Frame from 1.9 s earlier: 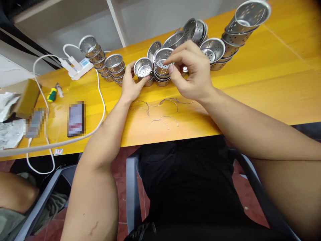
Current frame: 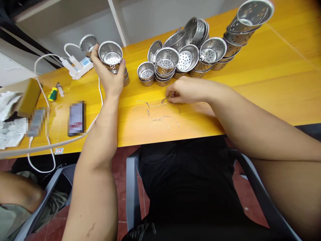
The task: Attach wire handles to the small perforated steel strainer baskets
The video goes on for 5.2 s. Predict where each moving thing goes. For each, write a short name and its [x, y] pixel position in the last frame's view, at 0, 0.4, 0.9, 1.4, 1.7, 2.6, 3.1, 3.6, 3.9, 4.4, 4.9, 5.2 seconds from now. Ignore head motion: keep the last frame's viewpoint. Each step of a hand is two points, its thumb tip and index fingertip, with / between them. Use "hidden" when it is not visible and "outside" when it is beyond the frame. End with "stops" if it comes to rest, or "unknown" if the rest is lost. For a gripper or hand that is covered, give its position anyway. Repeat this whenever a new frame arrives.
small perforated steel strainer basket: [111, 55] [134, 62] [135, 63] [134, 67] [138, 69] [159, 79] [154, 79] [155, 78] [155, 78] [150, 74] stops
thin curved wire handle: [167, 100] [166, 104] [168, 106] [160, 96] [165, 84] [172, 81] [165, 80] [165, 80] [165, 78] [159, 74] stops
left hand: [119, 68]/[99, 47] [145, 73]/[125, 48] [145, 74]/[126, 46] [148, 75]/[129, 56] [152, 79]/[134, 56] [167, 103]/[156, 66] [160, 98]/[155, 68] [162, 95]/[156, 67] [162, 94]/[154, 67] [157, 92]/[148, 61] stops
right hand: [170, 100]/[169, 100] [174, 103]/[174, 104] [174, 108]/[175, 106] [166, 99]/[162, 97] [157, 85]/[157, 86] [157, 74]/[164, 76] [160, 90]/[162, 82] [157, 90]/[165, 84] [160, 80]/[162, 80] [161, 82]/[158, 78] [162, 89]/[152, 83] [161, 89]/[151, 80]

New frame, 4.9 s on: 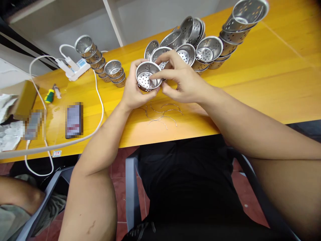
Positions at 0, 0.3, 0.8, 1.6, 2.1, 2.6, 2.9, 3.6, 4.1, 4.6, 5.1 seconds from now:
small perforated steel strainer basket: [148, 76] [148, 75] [130, 59] [140, 66] stops
small perforated steel strainer basket: [113, 68] [113, 68] [113, 68] [113, 68] [113, 68] [114, 68] [120, 69] [119, 69] [122, 65] [128, 70] [123, 68]
thin curved wire handle: hidden hidden [184, 101] [184, 101] [184, 101] [179, 101] [176, 101] [167, 97] [155, 90] [157, 79] [153, 89]
left hand: [156, 96]/[146, 62] [155, 95]/[145, 61] [140, 75]/[122, 50] [145, 76]/[135, 64] [133, 64]/[114, 50] [122, 67]/[105, 60] [132, 71]/[111, 61] [134, 71]/[113, 63] [141, 71]/[118, 55] [148, 76]/[128, 59] [142, 75]/[122, 55]
right hand: [158, 90]/[148, 84] [158, 90]/[148, 80] [160, 70]/[162, 57] [159, 68]/[155, 62] [158, 75]/[155, 73] unknown

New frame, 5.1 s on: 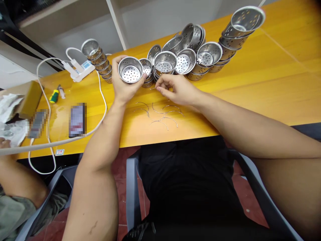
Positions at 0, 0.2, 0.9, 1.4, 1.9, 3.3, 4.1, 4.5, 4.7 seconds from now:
small perforated steel strainer basket: [146, 67] [143, 67] [137, 59] stops
small perforated steel strainer basket: [130, 70] [141, 85] [142, 85] stops
thin curved wire handle: [155, 90] [155, 93] [155, 95] [155, 95] [156, 94] [159, 85] stops
stack of perforated steel strainer baskets: [165, 66] [165, 66] [165, 66] [165, 66] [165, 66] [164, 61] stops
left hand: [145, 77]/[127, 58] [151, 98]/[144, 79] [152, 95]/[144, 79] [153, 95]/[145, 78] stops

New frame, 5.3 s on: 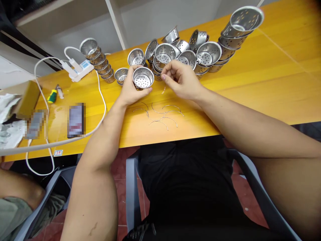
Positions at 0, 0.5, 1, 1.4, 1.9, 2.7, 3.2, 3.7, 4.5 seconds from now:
small perforated steel strainer basket: [143, 78] [146, 78] [150, 80] [157, 84] [159, 85] [154, 85] [154, 85] [153, 85] [151, 82]
thin curved wire handle: [164, 85] [162, 73] [162, 74] [168, 83] [168, 84] [162, 86] [161, 86] [161, 86] [158, 82]
left hand: [150, 94]/[142, 69] [149, 91]/[144, 67] [154, 95]/[149, 71] [164, 101]/[156, 75] [167, 102]/[158, 76] [160, 98]/[156, 78] [160, 97]/[156, 78] [160, 97]/[155, 79] [162, 92]/[151, 72]
right hand: [158, 78]/[161, 78] [162, 70]/[163, 73] [161, 71]/[162, 75] [157, 74]/[163, 78] [154, 75]/[159, 77] [156, 91]/[161, 85] [153, 91]/[160, 87] [154, 92]/[160, 88] [159, 89]/[152, 88]

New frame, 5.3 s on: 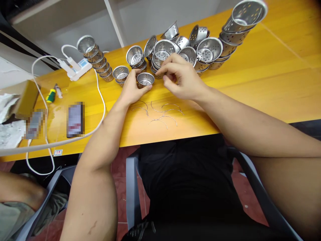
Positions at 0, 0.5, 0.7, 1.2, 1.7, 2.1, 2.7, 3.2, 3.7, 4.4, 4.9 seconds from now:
small perforated steel strainer basket: [121, 74] [121, 74] [121, 74] [121, 74] [127, 66] [130, 66] [136, 71] [139, 69] [142, 74] [148, 75] [156, 78]
thin curved wire handle: [172, 104] [172, 104] [172, 104] [170, 106] [167, 107] [165, 104] [163, 91] [167, 78] [162, 70] [162, 71] [166, 76]
left hand: [152, 90]/[142, 71] [144, 75]/[133, 62] [131, 72]/[121, 64] [131, 75]/[116, 68] [142, 73]/[119, 55] [142, 73]/[122, 54] [150, 82]/[133, 62] [152, 83]/[137, 58] [154, 87]/[139, 62] [160, 90]/[147, 65] [167, 98]/[156, 68]
right hand: [156, 82]/[153, 77] [156, 83]/[153, 83] [156, 84]/[153, 86] [165, 108]/[167, 103] [174, 107]/[173, 108] [169, 107]/[170, 106] [154, 91]/[157, 89] [156, 74]/[157, 76] [156, 72]/[159, 72] [157, 69]/[158, 70] [158, 68]/[158, 69]

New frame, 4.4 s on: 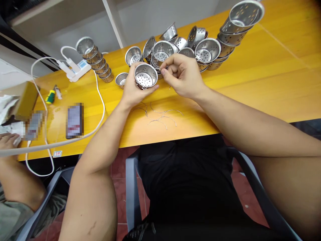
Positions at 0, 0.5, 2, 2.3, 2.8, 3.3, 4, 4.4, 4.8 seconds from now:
small perforated steel strainer basket: [146, 76] [153, 79] [152, 80] [150, 78] [148, 76] [146, 74] [142, 71] [144, 74] [144, 75]
thin curved wire handle: [160, 72] [164, 77] [161, 81] [159, 79] [157, 77] [154, 74] hidden hidden hidden
left hand: [159, 91]/[146, 66] [166, 99]/[155, 68] [162, 94]/[156, 72] [160, 93]/[153, 68] [159, 88]/[149, 63] [154, 88]/[146, 61] [147, 83]/[135, 62] [149, 87]/[138, 66] [145, 78]/[131, 59]
right hand: [156, 70]/[157, 71] [157, 69]/[156, 70] [150, 87]/[160, 81] [152, 85]/[157, 75] [154, 86]/[153, 82] [155, 89]/[149, 79] [155, 76]/[159, 72] [154, 79]/[156, 77] [156, 85]/[155, 83]

